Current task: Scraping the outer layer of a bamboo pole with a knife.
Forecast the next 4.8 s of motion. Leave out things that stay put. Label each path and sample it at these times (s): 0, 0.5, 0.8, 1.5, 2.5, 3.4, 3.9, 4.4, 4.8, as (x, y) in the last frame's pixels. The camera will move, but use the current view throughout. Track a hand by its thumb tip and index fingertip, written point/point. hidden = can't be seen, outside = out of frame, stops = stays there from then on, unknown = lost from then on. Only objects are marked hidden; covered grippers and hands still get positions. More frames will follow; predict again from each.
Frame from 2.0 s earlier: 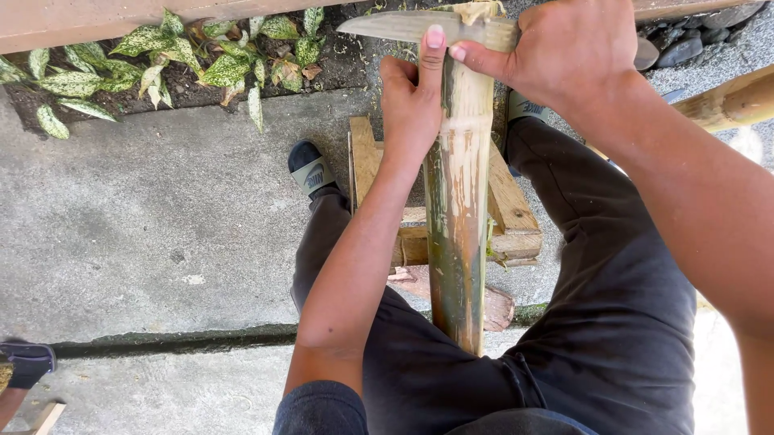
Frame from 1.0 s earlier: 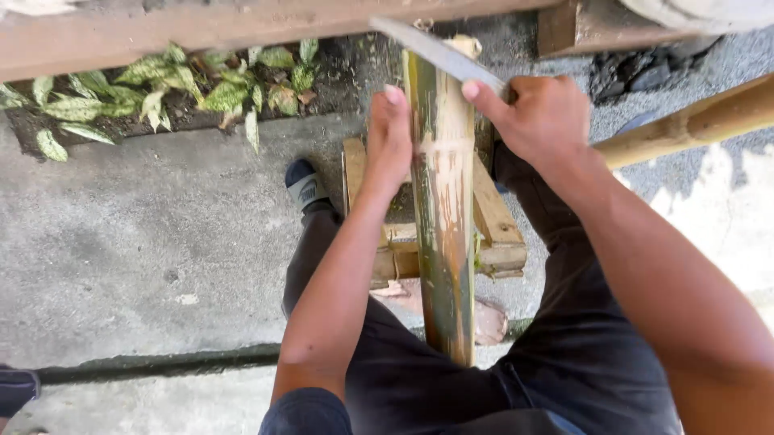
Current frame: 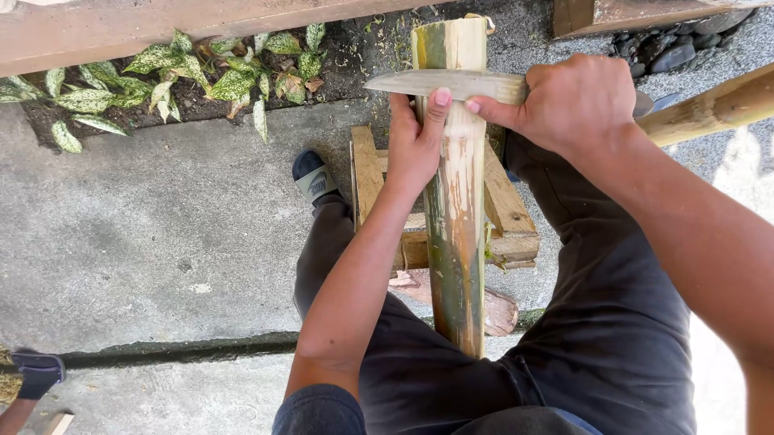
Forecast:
large steel knife: (496, 88) (491, 19) (498, 108) (497, 22) (494, 151) (494, 128) (496, 110) (488, 48) (486, 117)
partly scraped green bamboo pole: (456, 190) (451, 189) (454, 196) (457, 190) (459, 207) (460, 207) (460, 202) (461, 195) (461, 207)
left hand: (443, 95)/(424, 85) (436, 41)/(420, 66) (449, 114)/(408, 72) (429, 41)/(422, 66) (441, 154)/(417, 107) (436, 131)/(442, 104) (437, 115)/(443, 102) (432, 57)/(453, 87) (447, 133)/(443, 97)
right hand: (478, 112)/(549, 106) (468, 33)/(525, 71) (474, 132)/(544, 128) (490, 51)/(545, 62) (469, 179)/(549, 170) (474, 156)/(552, 149) (475, 139)/(554, 133) (467, 85)/(547, 76) (474, 133)/(541, 146)

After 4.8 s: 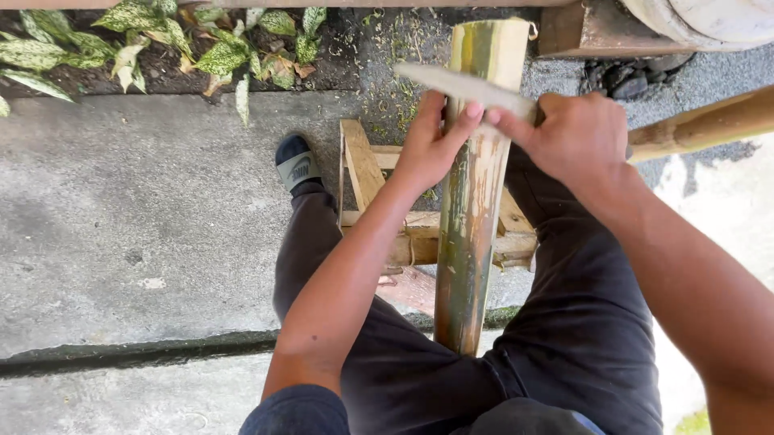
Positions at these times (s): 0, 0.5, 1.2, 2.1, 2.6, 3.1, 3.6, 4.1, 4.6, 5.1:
large steel knife: (505, 101) (509, 132) (514, 128) (512, 110) (508, 101) (511, 69) (513, 86) (516, 102) (521, 92) (534, 67)
partly scraped green bamboo pole: (473, 187) (472, 184) (473, 177) (474, 174) (472, 173) (470, 175) (473, 167) (471, 177) (469, 173) (468, 165)
left hand: (476, 110)/(461, 80) (471, 136)/(440, 87) (476, 131)/(441, 88) (475, 111)/(463, 93) (474, 100)/(465, 96) (475, 72)/(467, 84) (457, 34)/(473, 60) (471, 101)/(445, 68) (475, 91)/(463, 75) (467, 27)/(470, 48)
right hand: (495, 115)/(550, 135) (489, 154)/(556, 159) (494, 151)/(556, 150) (494, 131)/(557, 138) (492, 121)/(557, 128) (494, 95)/(557, 101) unknown

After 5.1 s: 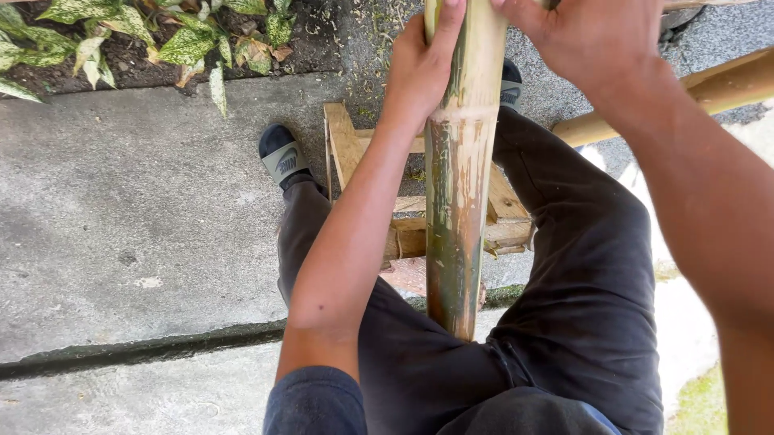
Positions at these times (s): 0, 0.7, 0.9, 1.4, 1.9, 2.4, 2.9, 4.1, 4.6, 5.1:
large steel knife: (527, 50) (548, 4) (511, 40) (512, 124) (509, 120) (508, 120) (508, 98) (499, 107) (513, 66) (499, 25)
partly scraped green bamboo pole: (460, 161) (463, 164) (463, 176) (463, 181) (463, 177) (467, 177) (468, 175) (462, 168) stops
left hand: (447, 10)/(457, 29) (449, 11)/(443, 26) (438, 75)/(434, 34) (452, 127)/(423, 75) (445, 122)/(448, 97) (442, 125)/(439, 85) (453, 102)/(455, 77) (454, 113)/(455, 80) (457, 83)/(462, 68) (450, 46)/(457, 34)
right hand: (514, 20)/(536, 14) (529, 22)/(563, 44) (517, 71)/(569, 111) (491, 152)/(568, 152) (490, 142)/(565, 143) (486, 144)/(565, 144) (486, 123)/(563, 119) (484, 128)/(557, 139) (491, 98)/(574, 101) (484, 64)/(545, 61)

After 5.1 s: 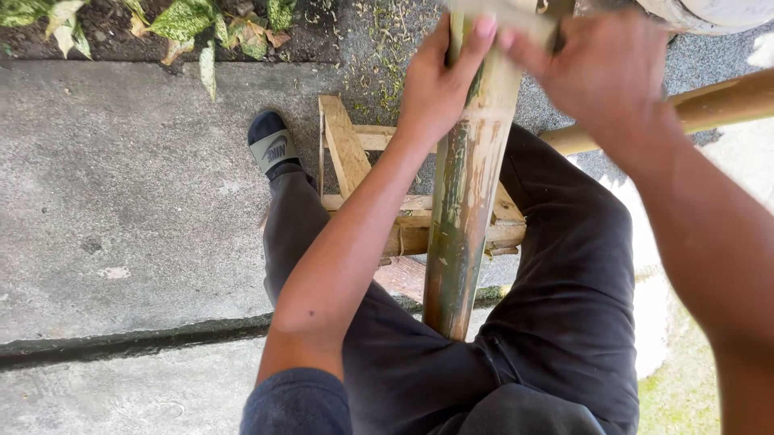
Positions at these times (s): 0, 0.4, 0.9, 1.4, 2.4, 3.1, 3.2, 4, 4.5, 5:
large steel knife: (527, 22) (512, 115) (533, 14) (517, 112) (528, 61) outside (520, 49) (518, 98) (525, 45) hidden
left hand: (483, 34)/(477, 30) (479, 125)/(463, 84) (490, 28)/(483, 40) (469, 116)/(460, 76) (477, 66)/(482, 69) (463, 39)/(472, 26) (468, 74)/(455, 45) (467, 99)/(456, 62) (470, 47)/(479, 59) outside/(485, 9)
right hand: (511, 56)/(565, 61) (490, 138)/(558, 150) (501, 49)/(583, 62) (500, 132)/(565, 146) (503, 90)/(584, 97) (533, 28)/(570, 66) (522, 74)/(577, 117) (494, 123)/(572, 127) (500, 74)/(581, 83) (521, 3)/outside

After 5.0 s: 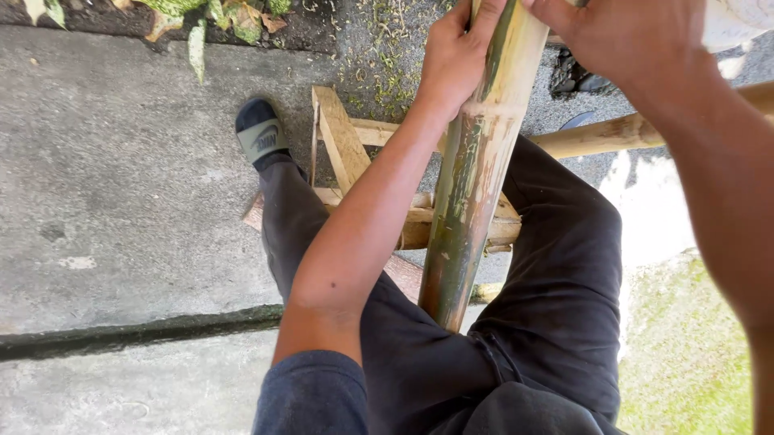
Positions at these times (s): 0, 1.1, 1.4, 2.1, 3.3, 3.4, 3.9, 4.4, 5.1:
large steel knife: hidden (553, 22) (546, 49) (530, 106) (532, 82) (535, 76) (540, 37) (548, 55) (559, 79)
partly scraped green bamboo pole: (483, 150) (491, 150) (489, 151) (492, 149) (487, 148) (487, 149) (485, 150) (486, 148) (493, 165)
left hand: outside/(503, 17) (500, 30)/(503, 39) (501, 12)/(514, 18) (478, 103)/(481, 75) (476, 82)/(490, 77) (478, 78)/(490, 85) (484, 43)/(489, 65) (493, 3)/(503, 34) (499, 69)/(506, 74)
right hand: (548, 14)/(573, 5) (525, 53)/(603, 65) (556, 8)/(579, 42) (501, 126)/(578, 136) (510, 105)/(589, 120) (509, 100)/(586, 107) (518, 69)/(594, 69) (546, 7)/(587, 3) (540, 110)/(610, 131)

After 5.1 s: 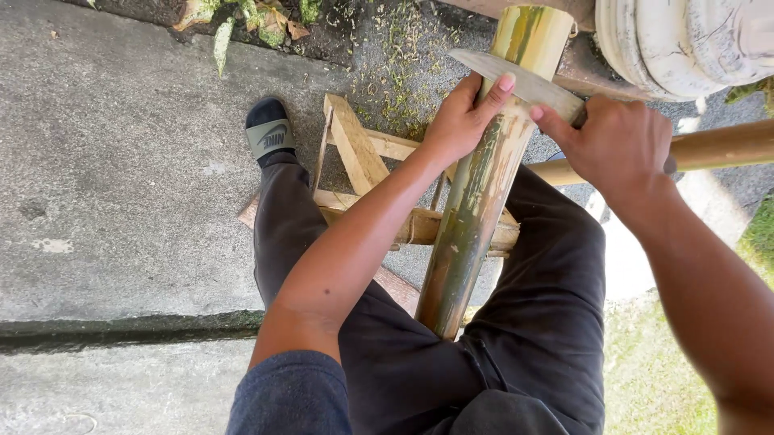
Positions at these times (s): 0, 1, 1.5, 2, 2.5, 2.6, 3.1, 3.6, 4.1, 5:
large steel knife: (554, 98) (547, 50) (553, 52) (546, 73) (548, 43) (549, 40) (544, 50) (528, 118) (531, 120) (535, 102)
left hand: (507, 82)/(506, 93) (499, 44)/(502, 44) (502, 41)/(502, 53) (494, 60)/(499, 56) (497, 36)/(505, 45) (498, 32)/(507, 48) (492, 34)/(511, 43) (489, 117)/(486, 88) (489, 113)/(486, 91) (489, 96)/(496, 103)
right hand: (537, 123)/(594, 147) (531, 73)/(592, 108) (530, 73)/(595, 91) (523, 89)/(582, 112) (527, 64)/(595, 88) (525, 60)/(594, 82) (527, 71)/(578, 112) (500, 131)/(566, 147) (507, 135)/(571, 153) (510, 117)/(584, 140)

